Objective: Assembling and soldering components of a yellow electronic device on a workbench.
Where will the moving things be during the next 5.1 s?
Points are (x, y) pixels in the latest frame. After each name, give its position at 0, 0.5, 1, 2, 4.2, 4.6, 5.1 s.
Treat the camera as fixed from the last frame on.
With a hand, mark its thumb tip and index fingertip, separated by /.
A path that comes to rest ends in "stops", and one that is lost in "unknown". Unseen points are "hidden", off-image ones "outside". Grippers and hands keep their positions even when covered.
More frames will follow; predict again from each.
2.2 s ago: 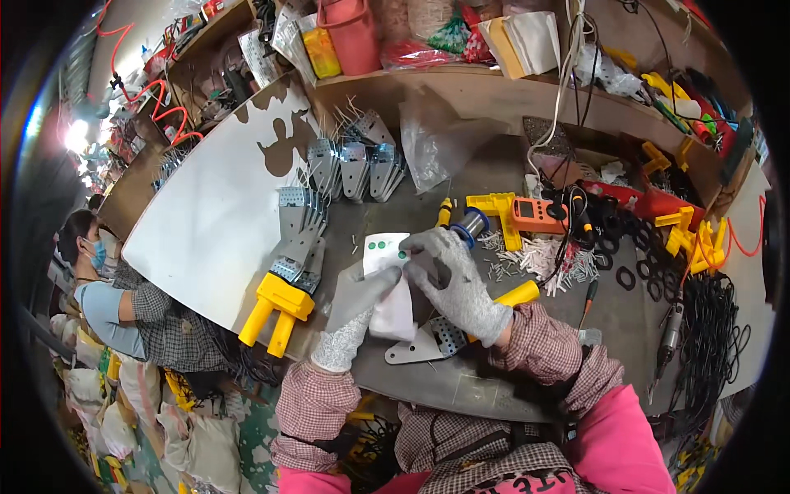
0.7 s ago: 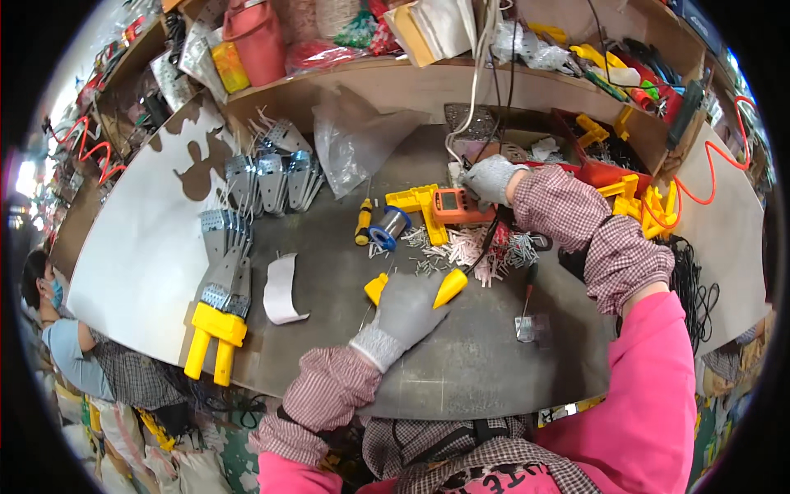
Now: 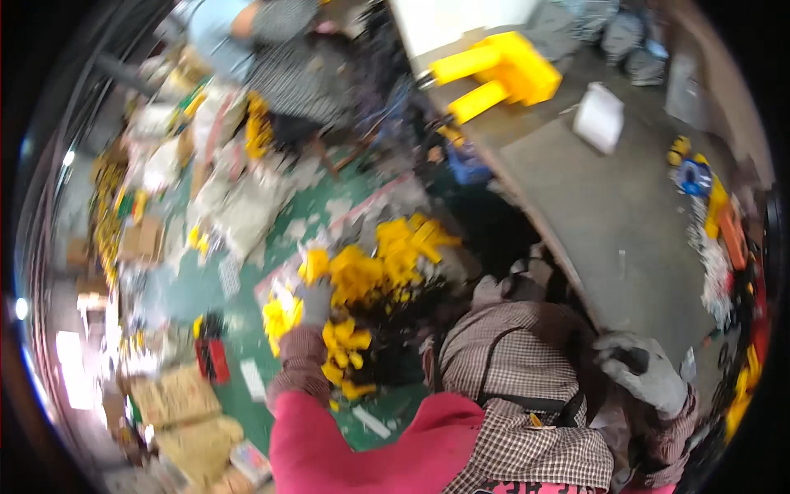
perforated metal heating plate: hidden hidden (686, 166) (663, 338) (656, 340) (644, 346) (654, 343)
yellow plastic handle half-shell: (713, 200) (713, 200) (713, 200) (713, 200) (588, 304) stops
black ring spacer: hidden hidden hidden (627, 261) (636, 317) (628, 319) (639, 319)
left hand: (329, 294)/(334, 283) (523, 84)/(520, 84) (668, 98)/(680, 94) (616, 255)/(639, 240) (629, 295)/(636, 262) (580, 352)/(639, 309) (587, 347)/(651, 313)

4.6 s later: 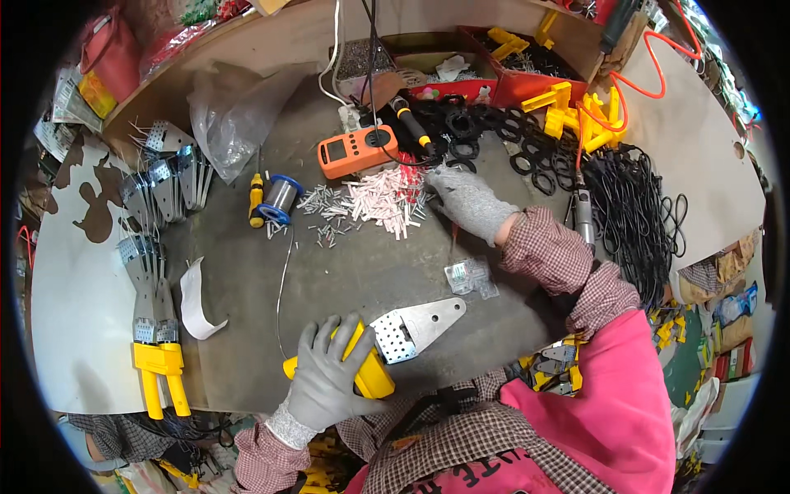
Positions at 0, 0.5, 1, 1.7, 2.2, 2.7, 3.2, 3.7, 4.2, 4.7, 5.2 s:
perforated metal heating plate: (416, 327) (411, 327) (401, 336) (414, 325) (417, 323) stops
yellow plastic handle half-shell: (355, 361) (350, 367) (354, 373) (369, 378) (371, 375) (374, 373) (371, 368) (375, 373) (380, 379) (374, 377) (362, 378)
small green and orange screwdriver: (454, 232) (439, 237) (443, 231) stops
left hand: (379, 404)/(366, 335) (370, 406)/(368, 336) (374, 409)/(378, 353) (392, 412)/(390, 350) (394, 411)/(392, 350) (396, 407)/(393, 345) (392, 405)/(395, 344) (396, 408)/(390, 335) (405, 408)/(392, 336) (401, 408)/(387, 337) (395, 402)/(386, 351)
right hand: (433, 202)/(430, 186) (444, 215)/(436, 200) (401, 328)/(395, 318) (400, 346)/(376, 325) (399, 342)/(377, 318) (394, 335)/(377, 292) (445, 180)/(448, 169) (420, 334)/(412, 323) (415, 362)/(402, 349) (410, 367)/(393, 353) (562, 242)/(588, 211)

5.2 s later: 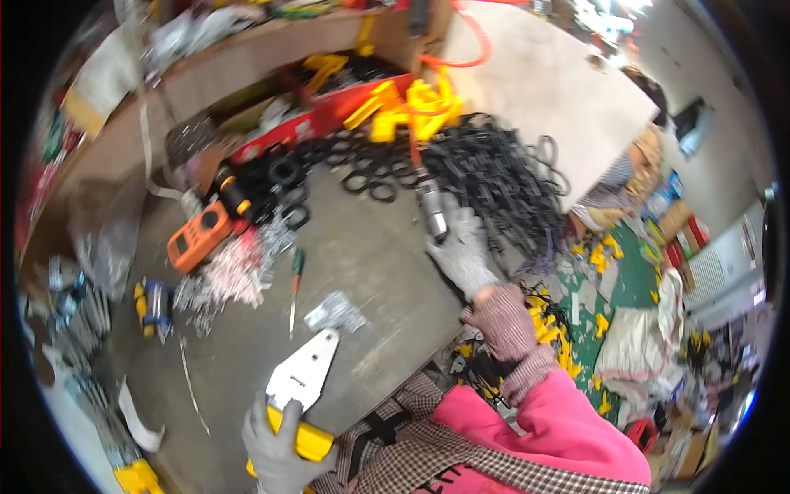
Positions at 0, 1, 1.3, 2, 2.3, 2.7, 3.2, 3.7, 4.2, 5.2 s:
perforated metal heating plate: (302, 370) (317, 374) (320, 375) (311, 374) (311, 374) (312, 371) (274, 412) (253, 346) (251, 346) (276, 412)
yellow plastic handle half-shell: (294, 437) (313, 433) (316, 432) (314, 436) (312, 435) (310, 429) (322, 458) (302, 355) (315, 351) (318, 391)
black ring spacer: hidden (290, 403) (291, 403) hidden hidden hidden hidden hidden (279, 346) (286, 404)
silver pneumatic screwdriver: (432, 207) (313, 314) (312, 313) (335, 321) (334, 323) (330, 324) (370, 192) stops
black power cord with plug: hidden hidden hidden hidden hidden hidden hidden hidden (518, 151) (398, 222)
left hand: (326, 449)/(289, 409) (337, 452)/(304, 406) (335, 453)/(305, 408) (338, 453)/(286, 397) (336, 453)/(285, 396) (337, 446)/(287, 398) (254, 376)/(249, 385) (239, 302)/(234, 295) (243, 284)/(243, 277) (264, 392)/(263, 388)
right hand: (422, 241)/(438, 199) (317, 288)/(303, 277) (320, 286)/(303, 277) (345, 298)/(335, 285) (344, 302)/(334, 287) (339, 302)/(326, 293) (377, 311)/(370, 289) (342, 366)/(323, 370) (507, 137)/(511, 137) (379, 185)/(373, 187)

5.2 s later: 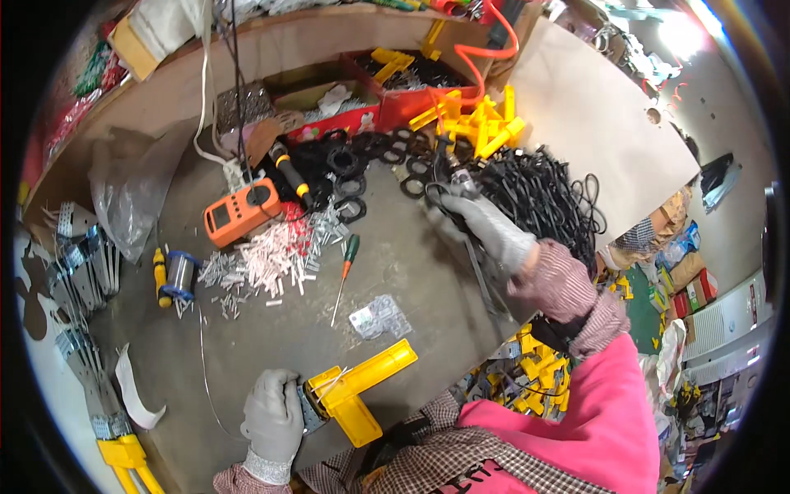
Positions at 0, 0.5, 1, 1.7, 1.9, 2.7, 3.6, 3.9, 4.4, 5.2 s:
black power cord with plug: (463, 235) (452, 257) (406, 246) (411, 238) (410, 237) (413, 234) (420, 238) stops
short white insulating sleeve: hidden hidden hidden (278, 314) (297, 328) hidden (335, 358) (335, 364) (338, 358) (344, 367)
short white insulating sleeve: hidden hidden hidden hidden hidden hidden (286, 333) (287, 339) (294, 340) (302, 344)
left hand: (292, 383)/(292, 379) (286, 394)/(286, 386) (320, 341)/(303, 301) (276, 322)/(269, 304) (296, 336)/(293, 316) (308, 340)/(306, 319) (288, 336)/(285, 324) (293, 345)/(290, 328) (298, 345)/(296, 331) (306, 353)/(307, 342)
right hand: (454, 194)/(443, 193) (465, 313)/(447, 315) (345, 302)/(345, 310) (336, 322)/(337, 315) (336, 324)/(337, 317) (338, 331)/(336, 323) (337, 334)/(345, 329) (337, 347)/(341, 339) (343, 346)/(339, 337) (345, 358)/(333, 346)

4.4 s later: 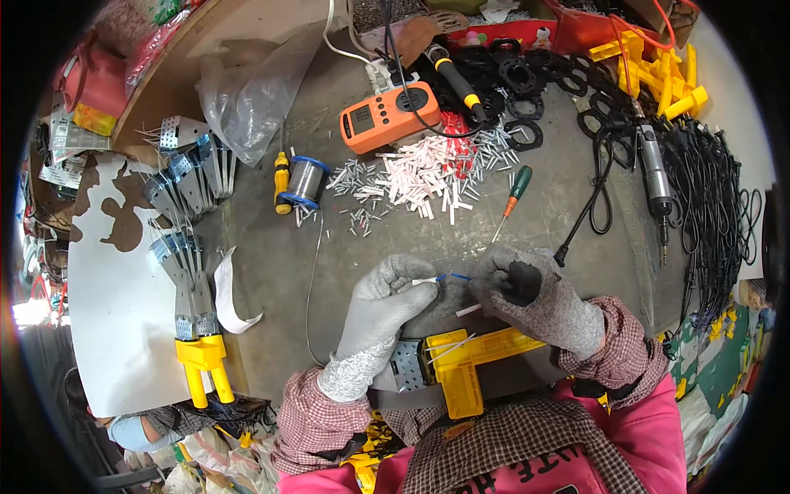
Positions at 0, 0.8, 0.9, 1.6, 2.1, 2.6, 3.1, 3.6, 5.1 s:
black power cord with plug: (595, 199) (596, 198) (594, 198) (609, 196) (596, 195) (596, 201) (599, 208) (588, 211) (575, 211)
left hand: (429, 287)/(430, 270) (435, 296)/(439, 285) (439, 299)/(446, 288) (376, 311)/(374, 318) (444, 151)/(428, 150) (443, 153)/(425, 153) (456, 245)/(454, 243) (436, 357)/(439, 353) (452, 320)/(443, 290)
right hand: (479, 298)/(477, 285) (476, 311)/(466, 293) (478, 306)/(466, 291) (505, 267)/(495, 252) (473, 268)/(465, 267) (499, 195)/(474, 237) (495, 216)/(470, 248) (477, 347)/(467, 322) (474, 306)/(473, 299)

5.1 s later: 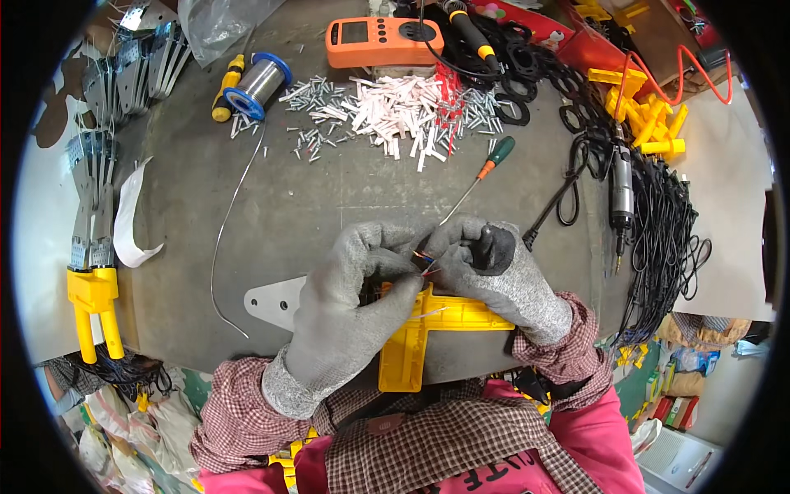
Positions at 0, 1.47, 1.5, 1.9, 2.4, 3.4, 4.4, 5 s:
black power cord with plug: (567, 189) (551, 194) (552, 194) (549, 195) (560, 196) (566, 194) (565, 188) (553, 188)
left hand: (403, 282)/(397, 243) (405, 303)/(408, 253) (402, 299)/(404, 251) (417, 307)/(427, 264) (419, 290)/(461, 260) (386, 282)/(426, 233) (382, 331)/(404, 314) (398, 312)/(395, 282)
right hand: (432, 269)/(428, 262) (431, 297)/(423, 283) (433, 298)/(426, 282) (442, 310)/(432, 296) (436, 310)/(432, 274) (424, 294)/(415, 262) (462, 288)/(442, 256) (437, 293)/(420, 271)

